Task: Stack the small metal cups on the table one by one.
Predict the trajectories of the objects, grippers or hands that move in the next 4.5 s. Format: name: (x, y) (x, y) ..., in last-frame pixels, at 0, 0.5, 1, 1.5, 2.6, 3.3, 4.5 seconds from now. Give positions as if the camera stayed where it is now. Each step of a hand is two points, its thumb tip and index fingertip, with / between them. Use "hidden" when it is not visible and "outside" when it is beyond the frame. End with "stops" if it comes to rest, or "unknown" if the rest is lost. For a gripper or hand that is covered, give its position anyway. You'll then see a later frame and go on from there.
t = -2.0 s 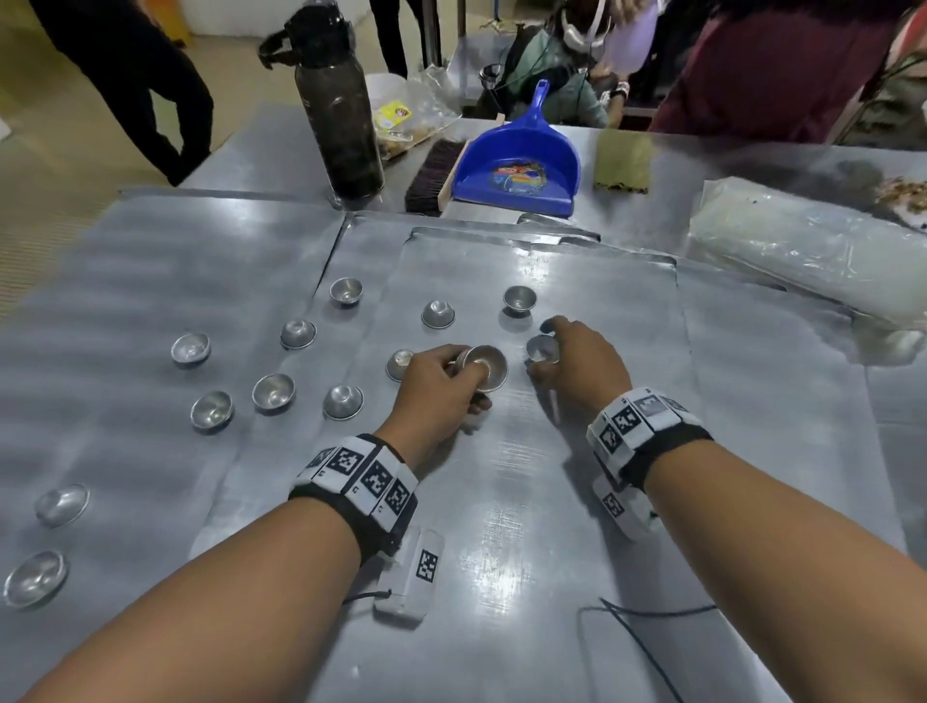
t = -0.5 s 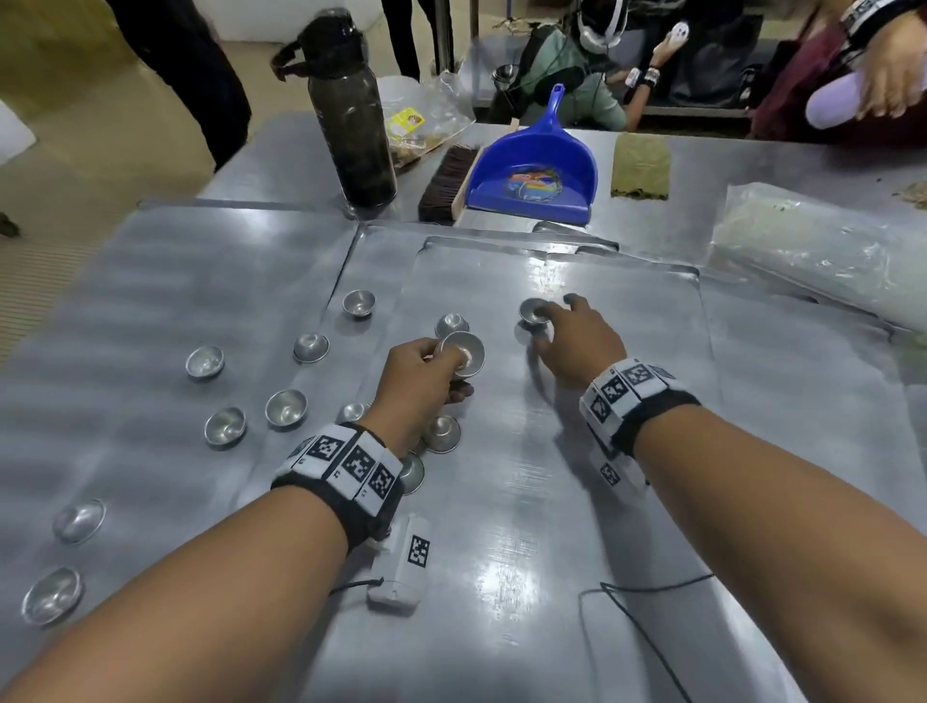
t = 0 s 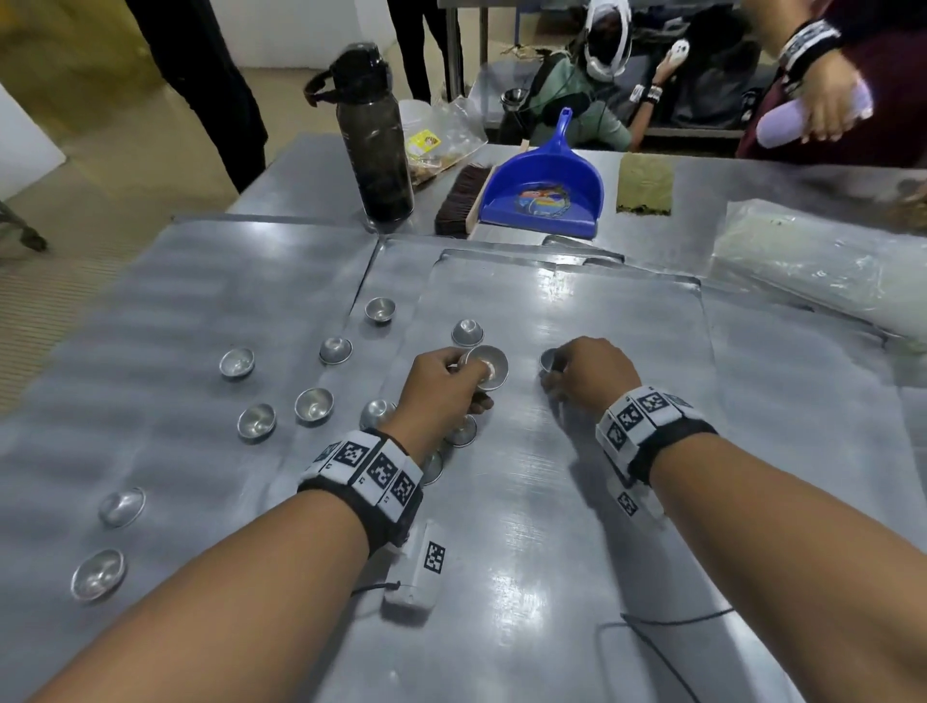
stack of small metal cups: (487, 367) (491, 441) (507, 485) (490, 522) (368, 470) (392, 476) (530, 534)
small metal cup: (552, 361) (557, 458) (533, 495) hidden hidden hidden hidden
small metal cup: (462, 429) (462, 429) (462, 429) (462, 429) (462, 426) (482, 470) (628, 546)
left hand: (481, 366)/(486, 374) (482, 443)/(486, 439) (495, 461)/(512, 478) (481, 490)/(491, 496) (367, 472)/(370, 479) (387, 477)/(397, 481) (536, 521)/(520, 523)
right hand: (555, 376)/(556, 382) (525, 485)/(551, 440) (502, 531)/(527, 466) (468, 570)/(484, 485) (455, 445)/(458, 417) (463, 487)/(477, 439) (606, 567)/(625, 513)

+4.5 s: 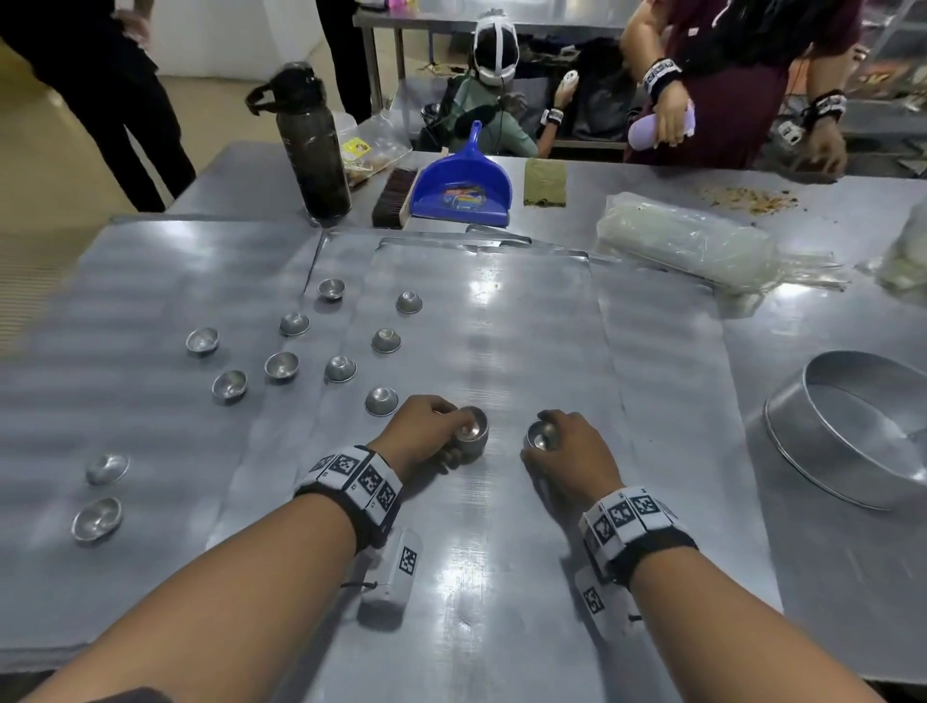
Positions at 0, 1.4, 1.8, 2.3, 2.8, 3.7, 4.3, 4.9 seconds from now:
small metal cup: (542, 436) (445, 369) (294, 412) hidden hidden hidden hidden hidden
small metal cup: (381, 401) (331, 398) (269, 418) (242, 409) (264, 402) (278, 391) (276, 374) (286, 380)
left hand: (473, 419)/(462, 427) (334, 406)/(342, 393) (264, 395)/(288, 403) (244, 415)/(253, 401) (264, 410)/(276, 397) (279, 379)/(285, 383) (278, 378)/(285, 364) (285, 384)/(293, 378)
right hand: (526, 450)/(538, 415) (424, 393)/(435, 348) (278, 436)/(286, 394) (333, 379)/(341, 351) (343, 388)/(344, 364) (295, 395)/(320, 364) (366, 346)/(381, 327) (368, 353)/(378, 342)

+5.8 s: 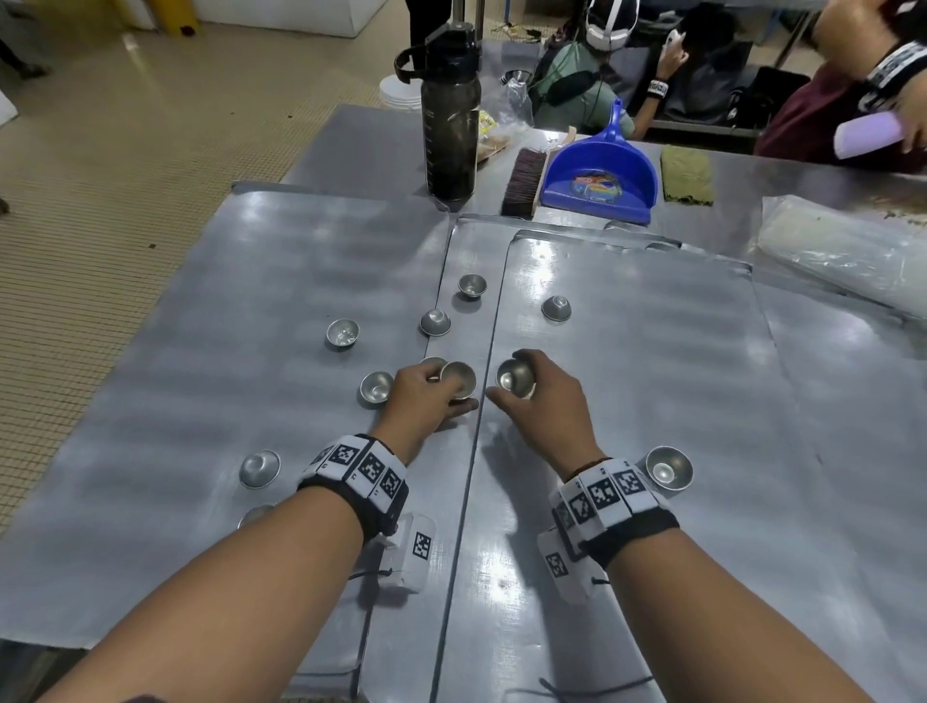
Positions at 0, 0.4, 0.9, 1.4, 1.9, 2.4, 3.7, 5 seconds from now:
small metal cup: (458, 381) (462, 364) (453, 346) (445, 356) (442, 391) (422, 401) (369, 398) (309, 420)
small metal cup: (516, 378) (467, 360) hidden hidden hidden hidden hidden hidden
small metal cup: (556, 309) (556, 309) (550, 305) (529, 323) (514, 382) (462, 391) hidden hidden
small metal cup: (433, 365) (433, 365) (433, 365) (433, 365) (433, 365) (433, 365) (407, 380) hidden
left hand: (459, 381)/(466, 385) (449, 346)/(465, 356) (451, 347)/(460, 341) (443, 356)/(454, 352) (438, 392)/(451, 383) (423, 403)/(433, 399) (369, 397)/(379, 395) (306, 424)/(317, 415)
right hand: (490, 389)/(513, 359) (455, 369)/(479, 329) (552, 315)/(561, 296) (524, 327)/(539, 311) (506, 396)/(518, 395) (437, 411)/(457, 373) (385, 398)/(398, 357) (375, 406)/(385, 394)

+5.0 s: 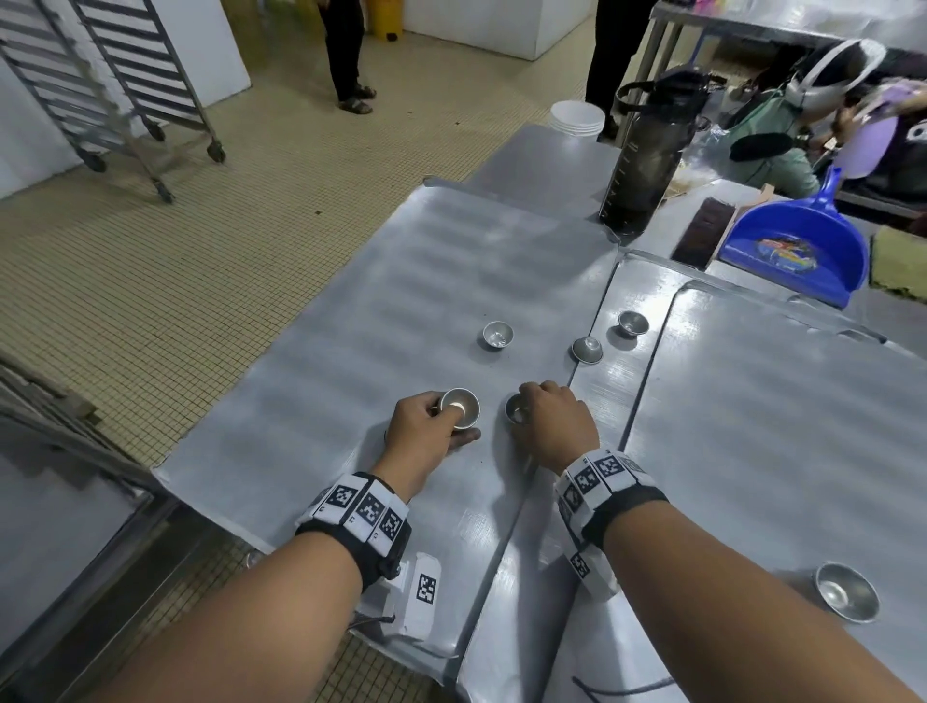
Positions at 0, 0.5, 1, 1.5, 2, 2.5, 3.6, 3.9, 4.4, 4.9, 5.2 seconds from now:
small metal cup: (459, 409) (462, 440) (446, 484) (335, 469) (333, 463) (329, 452) (333, 447) (340, 443) (341, 434) (359, 417) (384, 397)
small metal cup: (517, 409) (517, 418) (462, 486) hidden hidden hidden hidden hidden hidden hidden hidden
small metal cup: hidden hidden hidden (388, 496) (395, 478) (338, 450) hidden hidden hidden hidden hidden
small metal cup: (398, 436) (398, 436) (398, 436) (398, 436) (398, 436) hidden (407, 440) (410, 451) (417, 453) (430, 436) (445, 421)
left hand: (456, 411)/(467, 406) (460, 440)/(469, 434) (415, 450)/(455, 463) (336, 474)/(342, 469) (334, 463)/(339, 461) (317, 434)/(339, 445) (331, 450)/(340, 451) (336, 447)/(346, 449) (338, 438)/(350, 438) (355, 422)/(367, 417) (379, 401)/(391, 397)
right hand: (516, 414)/(525, 405) (502, 440)/(514, 402) (444, 514)/(455, 457) (396, 514)/(399, 477) (385, 490)/(400, 465) (321, 472)/(348, 428) (396, 451)/(406, 426) (390, 460)/(406, 431) (402, 467)/(415, 441) (410, 452)/(431, 424) (435, 433)/(449, 412)

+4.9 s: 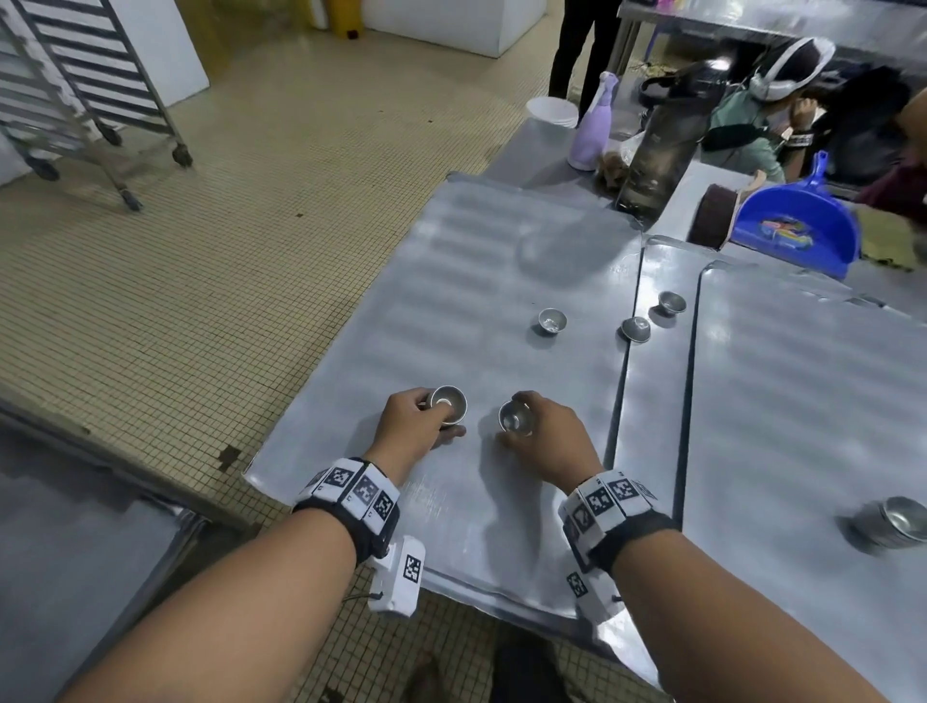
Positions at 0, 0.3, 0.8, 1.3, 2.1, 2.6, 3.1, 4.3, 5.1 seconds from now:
small metal cup: (448, 404) (467, 384) (496, 352) (472, 347) (479, 359) (484, 377) (508, 356) (541, 344) (494, 361)
small metal cup: (516, 417) (525, 403) (510, 346) hidden hidden hidden hidden hidden hidden
small metal cup: (550, 322) (550, 322) (550, 322) (552, 320) (545, 356) (537, 371) (517, 352) hidden hidden
small metal cup: (634, 329) (634, 329) (634, 329) (634, 329) (634, 329) (634, 329) (634, 329) (622, 327) (557, 360)
left hand: (444, 410)/(454, 405) (462, 388)/(473, 384) (480, 325)/(510, 343) (471, 350)/(476, 349) (476, 361)/(480, 365) (480, 381)/(483, 386) (500, 340)/(516, 351) (539, 347)/(543, 351) (493, 365)/(499, 367)
right hand: (502, 434)/(514, 407) (519, 415)/(525, 394) (493, 363)/(504, 329) (544, 329)/(550, 318) (540, 362)/(543, 347) (519, 381)/(535, 358) (507, 364)/(523, 333) (628, 336)/(630, 331) (552, 372)/(563, 357)

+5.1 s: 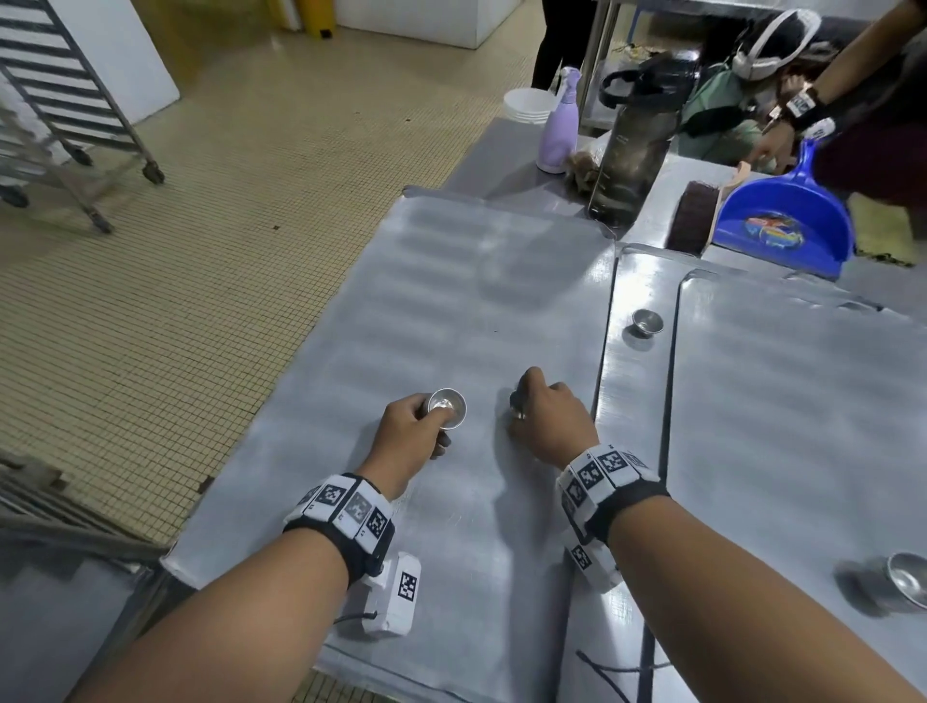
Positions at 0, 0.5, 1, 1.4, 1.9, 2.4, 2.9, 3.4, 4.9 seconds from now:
small metal cup: (446, 407) (448, 412) (485, 380) (511, 368) (526, 364) (524, 372) (475, 411) (441, 445) (783, 561)
small metal cup: (519, 400) (517, 413) (507, 376) hidden hidden hidden hidden hidden hidden
small metal cup: (646, 323) (646, 323) (646, 323) (646, 323) (645, 321) (628, 345) (544, 380) (458, 438) hidden
left hand: (444, 413)/(451, 414) (444, 413)/(451, 416) (475, 368)/(492, 379) (516, 367)/(510, 380) (521, 364)/(526, 362) (520, 373)/(525, 369) (478, 417)/(477, 420) (431, 414)/(452, 450) (846, 605)/(773, 529)
right hand: (512, 415)/(524, 397) (515, 426)/(520, 416) (485, 391)/(508, 358) (541, 376)/(562, 351) (636, 331)/(641, 322) (618, 353)/(631, 333) (519, 400)/(543, 366) (432, 457)/(457, 419) (877, 607)/(905, 571)

